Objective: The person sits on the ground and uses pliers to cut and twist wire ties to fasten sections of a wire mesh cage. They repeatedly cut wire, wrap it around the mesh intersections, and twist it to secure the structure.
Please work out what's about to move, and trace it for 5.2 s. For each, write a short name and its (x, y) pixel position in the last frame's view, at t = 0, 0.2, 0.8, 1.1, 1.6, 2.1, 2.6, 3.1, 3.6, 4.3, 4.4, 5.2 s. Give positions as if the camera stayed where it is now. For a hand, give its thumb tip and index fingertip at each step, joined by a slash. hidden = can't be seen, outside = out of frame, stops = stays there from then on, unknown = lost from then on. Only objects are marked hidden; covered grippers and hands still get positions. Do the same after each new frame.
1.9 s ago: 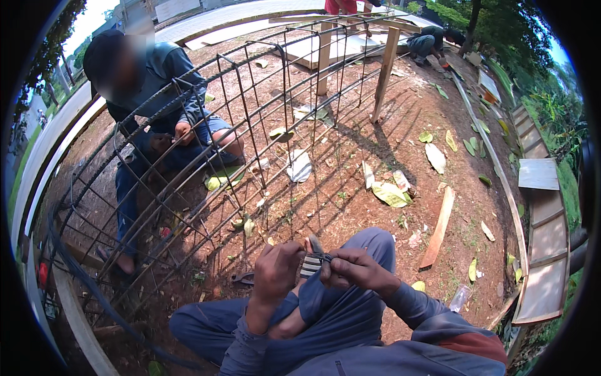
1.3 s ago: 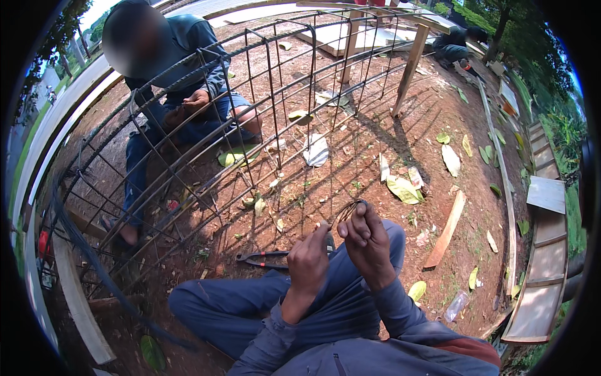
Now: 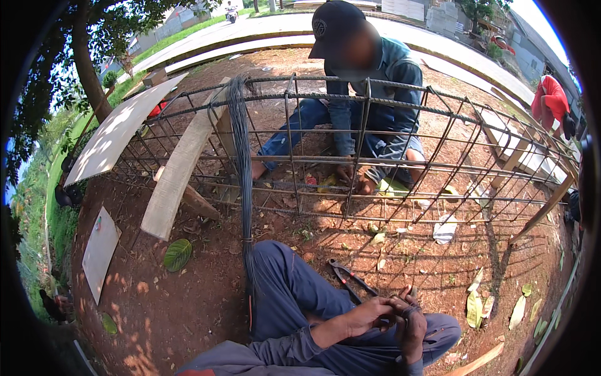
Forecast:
small coil of tie wire: (406, 305) (412, 308) (407, 300) (401, 299) (391, 306) (401, 302) (404, 305) (397, 301) (414, 293) (408, 299) stops
left hand: (397, 308)/(404, 308) (393, 305)/(402, 291) (395, 325)/(399, 305) (390, 320)/(392, 304) (383, 330)/(386, 317) (378, 331)/(383, 301) (393, 324)/(408, 289) (394, 317)/(398, 286) (388, 309)/(390, 288) (388, 311)/(390, 306) (389, 311)/(389, 307) (396, 318)/(395, 284)
right hand: (398, 313)/(398, 306) (418, 311)/(406, 308) (420, 310)/(406, 305) (405, 305)/(392, 303) (393, 314)/(383, 312) (403, 313)/(395, 313) (397, 318)/(391, 318) (396, 311)/(391, 311) (422, 299)/(410, 302) (411, 302)/(403, 302) stops

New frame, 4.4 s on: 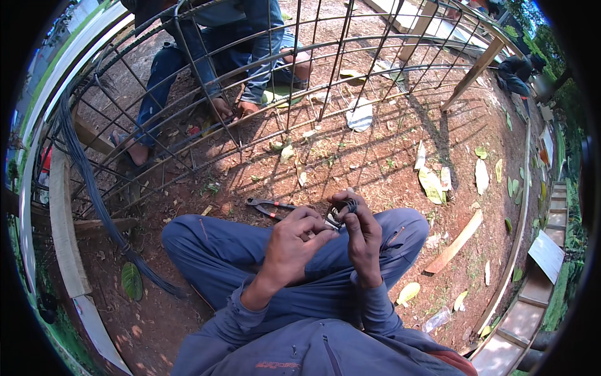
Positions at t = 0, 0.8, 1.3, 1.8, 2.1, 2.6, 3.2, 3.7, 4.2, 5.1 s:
small coil of tie wire: (342, 211) (337, 214) (327, 220) (327, 231) (326, 240) (327, 241) (274, 169) (279, 173) (279, 173) hidden
long bundle of tie wire: (89, 186) (89, 186) (89, 186) (89, 186) (89, 186) (89, 186) (89, 186) (89, 186) (89, 186) (80, 205)
left hand: (327, 233)/(325, 228) (339, 238)/(318, 199) (335, 241)/(323, 216) (330, 248)/(320, 233) (331, 257)/(313, 245) (331, 256)/(314, 248) (269, 177)/(264, 171) (270, 184)/(258, 172) (297, 247)/(304, 244) (268, 231)/(274, 226)
right hand: (346, 214)/(338, 216) (343, 217)/(334, 219) (330, 225)/(322, 230) (331, 240)/(328, 222) (327, 254)/(323, 222) (326, 249)/(320, 230) (346, 190)/(339, 183) (348, 190)/(340, 184) (346, 197)/(337, 191) (136, 230)/(139, 211)

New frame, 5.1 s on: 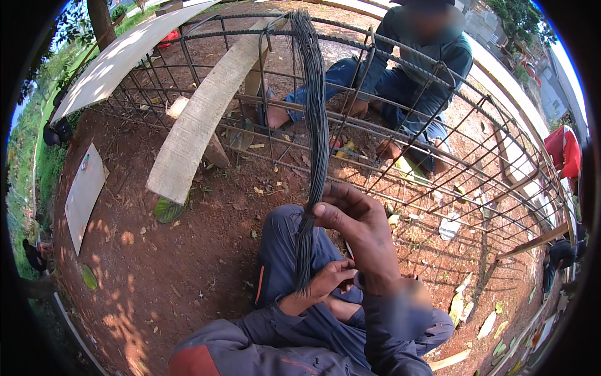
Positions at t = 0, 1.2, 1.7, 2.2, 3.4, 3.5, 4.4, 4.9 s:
long bundle of tie wire: (318, 141) (330, 139) (313, 139) (304, 139) (314, 141) (310, 141) (309, 137) (323, 121)
few thin strands of tie wire: hidden hidden hidden (322, 169) (325, 172) (343, 162) (397, 130) (412, 247)
left hand: (355, 271)/(359, 270) (326, 179)/(325, 177) (307, 183)/(311, 176) (300, 183)/(307, 172) (311, 183)/(313, 178) (309, 183)/(310, 180) (314, 175)/(322, 177) (320, 130)/(326, 139)
right hand: (318, 205)/(317, 188) (336, 177)/(335, 179) (327, 174)/(320, 177) (329, 173)/(318, 176) (333, 171)/(329, 179) (343, 165)/(337, 172) (409, 136)/(382, 126) (430, 298)/(415, 295)

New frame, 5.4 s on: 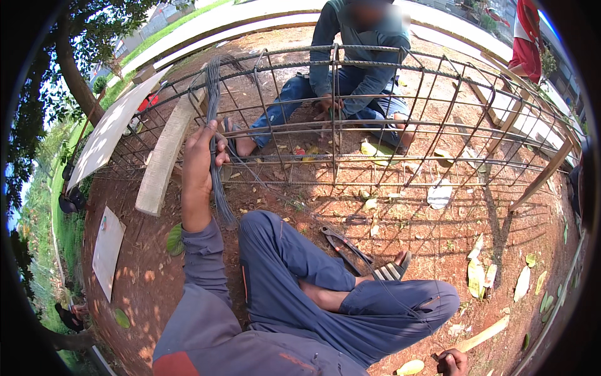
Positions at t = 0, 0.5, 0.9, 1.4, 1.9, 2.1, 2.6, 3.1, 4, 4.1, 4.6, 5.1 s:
long bundle of tie wire: (212, 132) (208, 109) (206, 137) stops
few thin strands of tie wire: (362, 287) (398, 294) (407, 307) (424, 333) (417, 297) (404, 297) (380, 267) (357, 254) (360, 216) (362, 217) (361, 218) (361, 222)
left hand: (213, 121)/(223, 123) (230, 186)/(207, 128) (286, 219)/(294, 166) (381, 328)/(383, 323) (400, 281)/(414, 276) (387, 272)/(402, 272) (373, 271)/(387, 271) (366, 263)/(374, 265) (353, 215)/(355, 210) (354, 216)/(355, 211) (356, 218)/(357, 212) (355, 224)/(358, 215)
right hand: (449, 356)/(445, 353) (506, 370)/(506, 367) unknown

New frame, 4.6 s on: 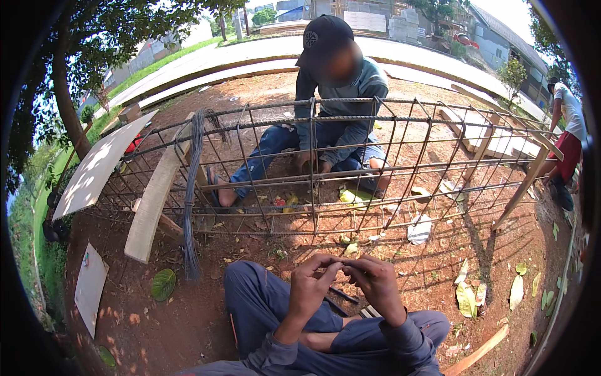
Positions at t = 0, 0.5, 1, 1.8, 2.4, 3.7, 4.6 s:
few thin strands of tie wire: (342, 264) (342, 268) (344, 274) (343, 273) (346, 270) (349, 275) (341, 264)
left hand: (337, 265)/(338, 259) (337, 270)/(338, 262) (341, 273)/(341, 266) (337, 274)/(340, 267) (340, 272)/(342, 265) (340, 274)/(345, 266) (329, 256)/(335, 241)
right hand: (348, 270)/(346, 262) (350, 272)/(346, 268) (351, 276)/(347, 271) (350, 280)/(347, 272) (353, 275)/(349, 268) (352, 275)/(356, 248) (348, 270)/(344, 268)

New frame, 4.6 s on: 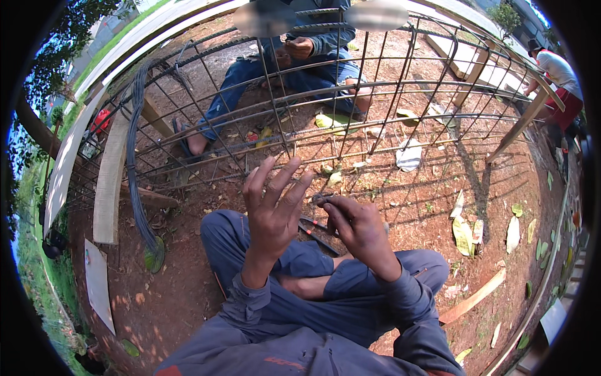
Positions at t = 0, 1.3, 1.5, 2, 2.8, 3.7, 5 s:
few thin strands of tie wire: (319, 201) (385, 254) (367, 237) (374, 233) (373, 284) (376, 226) (392, 230)
left hand: (302, 193)/(307, 174) (339, 273)/(340, 263) (328, 246)/(325, 239) (321, 225)/(331, 209) (314, 300)/(326, 301) (323, 212)/(324, 210) (346, 225)/(339, 235)
right hand: (327, 208)/(323, 205) (416, 270)/(405, 260) (414, 265)/(399, 256) (430, 253)/(419, 246) (422, 260)/(421, 254) (418, 257)/(419, 247) (426, 257)/(427, 243)

